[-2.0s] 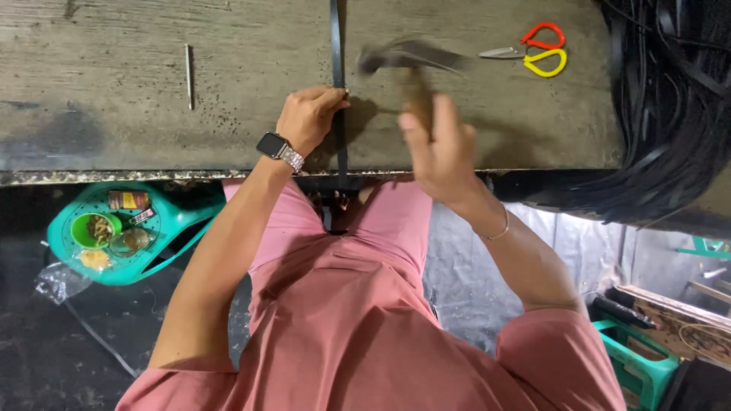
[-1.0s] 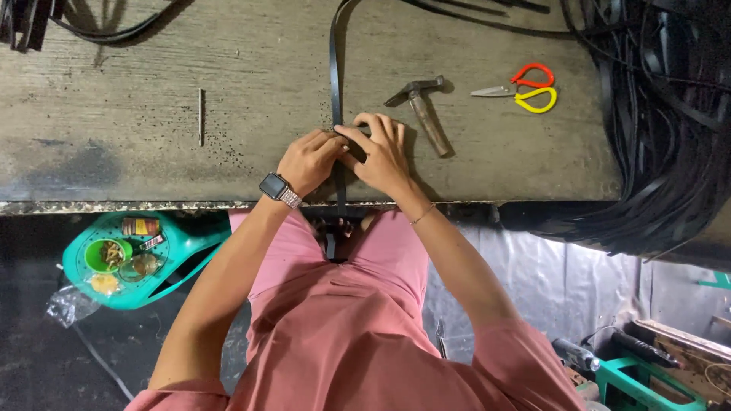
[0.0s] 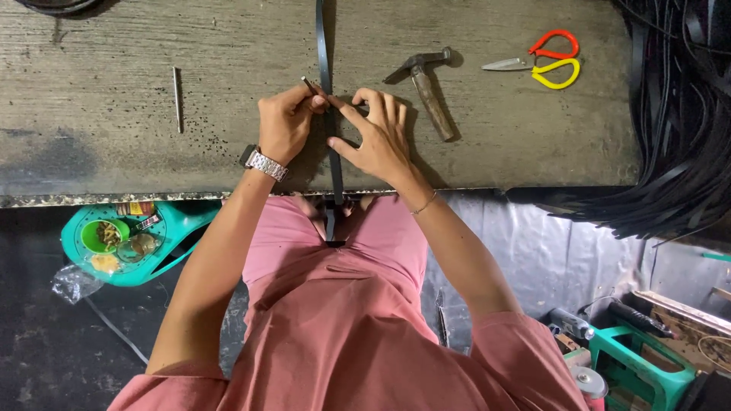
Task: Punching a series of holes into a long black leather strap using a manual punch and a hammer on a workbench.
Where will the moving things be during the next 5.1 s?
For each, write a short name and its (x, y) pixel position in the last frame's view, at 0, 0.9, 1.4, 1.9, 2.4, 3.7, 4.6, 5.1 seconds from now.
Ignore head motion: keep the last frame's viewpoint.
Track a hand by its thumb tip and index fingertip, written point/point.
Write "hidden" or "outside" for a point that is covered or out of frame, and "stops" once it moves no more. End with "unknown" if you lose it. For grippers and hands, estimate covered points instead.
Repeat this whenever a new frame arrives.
hammer with wooden handle: (425, 88) (429, 76) (387, 87) (440, 65) (438, 78) (438, 78) (420, 88) (395, 138)
metal hole punch: (313, 89) (325, 95) (330, 100) (332, 100) (314, 85) (318, 105) (333, 118) (339, 116)
long black leather strap: (326, 75) (326, 72) (326, 72) (326, 72) (325, 71) (333, 91) stops
left hand: (321, 94)/(323, 99) (325, 100)/(320, 114) (329, 104)/(325, 111) (332, 107)/(329, 109) (316, 90)/(322, 98) (325, 113)/(328, 119) (331, 122)/(334, 128) (340, 122)/(337, 124)
right hand: (331, 138)/(334, 104) (425, 89)/(431, 92) (380, 114)/(398, 119) (431, 85)/(450, 78) (328, 125)/(334, 106) (327, 162)/(334, 111) (419, 113)/(428, 117) (377, 156)/(392, 159)

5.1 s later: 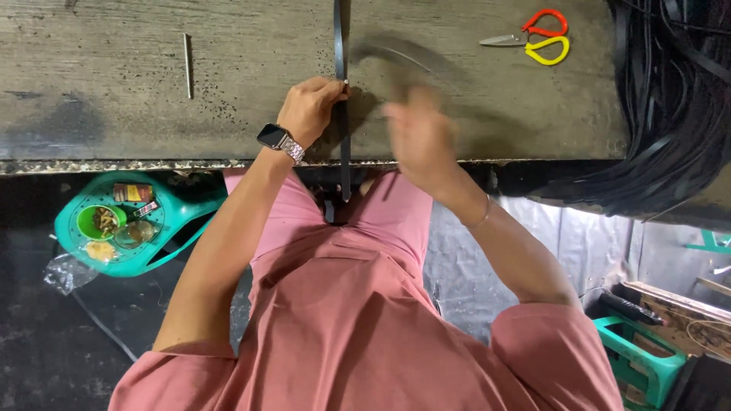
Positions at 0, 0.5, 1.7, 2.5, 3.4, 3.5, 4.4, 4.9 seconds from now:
hammer with wooden handle: (409, 80) (430, 42) (437, 42) (437, 42) (437, 42) (437, 42) (476, 74) (439, 40)
metal hole punch: (345, 86) (345, 87) (326, 61) (327, 63) (333, 71) (334, 72) (343, 73) (344, 74)
left hand: (346, 92)/(343, 94) (346, 94)/(343, 94) (328, 65)/(332, 73) (331, 69)/(335, 78) (325, 78)/(338, 84) (321, 81)/(336, 87) (342, 80)/(340, 82) (343, 80)/(342, 80)
right hand: (389, 106)/(402, 113) (421, 69)/(433, 47) (343, 112)/(344, 71) (344, 111)/(344, 70) (357, 94)/(370, 54) (406, 63)/(438, 32) (445, 102)/(428, 92) (437, 64)/(452, 47)

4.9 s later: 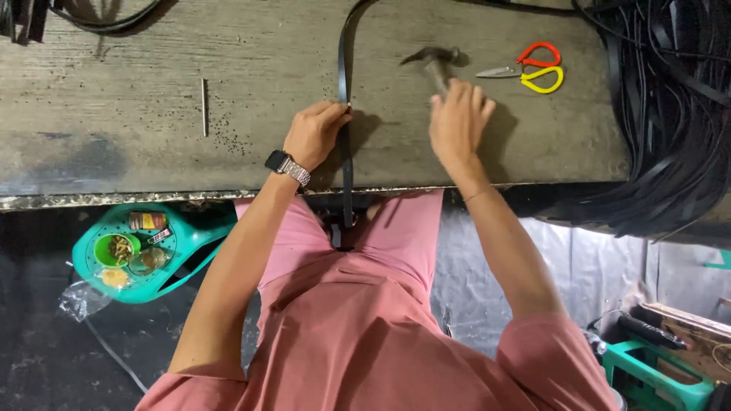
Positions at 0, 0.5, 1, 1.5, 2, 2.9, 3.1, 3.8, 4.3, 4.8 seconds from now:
hammer with wooden handle: (437, 76) (435, 88) (435, 88) (435, 88) (435, 88) (428, 84) (390, 127) (482, 130) (440, 86) (437, 90)
metal hole punch: (348, 108) (296, 81) (331, 110) (332, 108) (337, 110) (349, 120) (349, 123) (353, 121) (354, 128) (349, 145)
left hand: (348, 114)/(347, 114) (301, 82)/(310, 89) (340, 114)/(338, 119) (338, 113)/(340, 118) (333, 113)/(341, 116) (344, 122)/(341, 129) (348, 125)/(342, 131) (350, 124)/(343, 132) (353, 131)/(354, 128) (348, 137)/(355, 134)
right hand: (436, 98)/(450, 83) (342, 130)/(346, 115) (345, 153)/(348, 118) (346, 155)/(346, 116) (345, 152)/(348, 117) (422, 107)/(436, 117) (386, 148)/(400, 146) (450, 147)/(444, 136) (435, 102)/(447, 86) (347, 142)/(346, 111)

